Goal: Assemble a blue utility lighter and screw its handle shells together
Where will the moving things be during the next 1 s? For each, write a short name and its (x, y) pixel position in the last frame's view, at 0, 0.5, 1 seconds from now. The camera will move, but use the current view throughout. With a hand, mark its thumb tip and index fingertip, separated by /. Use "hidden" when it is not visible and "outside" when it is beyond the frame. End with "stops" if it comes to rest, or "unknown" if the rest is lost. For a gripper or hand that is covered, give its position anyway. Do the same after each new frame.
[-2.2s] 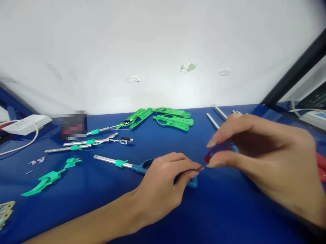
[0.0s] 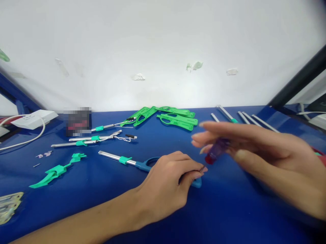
blue utility lighter: (146, 166) (146, 166) (165, 174)
small screwdriver with purple and red handle: (210, 159) (225, 149) (204, 154)
left hand: (200, 170)/(207, 177) (198, 172)/(208, 172) (157, 175)/(174, 167)
right hand: (218, 155)/(203, 134) (234, 129)/(238, 122) (195, 138)/(195, 132)

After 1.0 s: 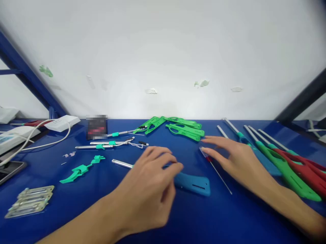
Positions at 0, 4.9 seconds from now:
left hand: (170, 180)/(185, 173) (138, 195)/(153, 196)

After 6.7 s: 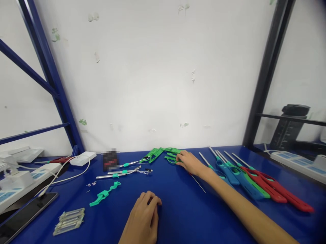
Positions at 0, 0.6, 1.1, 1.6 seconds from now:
green lighter handle shell: (176, 161) (170, 182) hidden hidden
metal lighter tube with teal collar and wires: (115, 176) (115, 176) (115, 176) (112, 167)
left hand: (155, 205)/(162, 208) (161, 208)/(161, 206) (164, 212)/(161, 206) (164, 212)/(161, 206)
right hand: (175, 164)/(175, 158) (165, 176)/(165, 170) (122, 178)/(121, 169) (115, 172)/(115, 164)

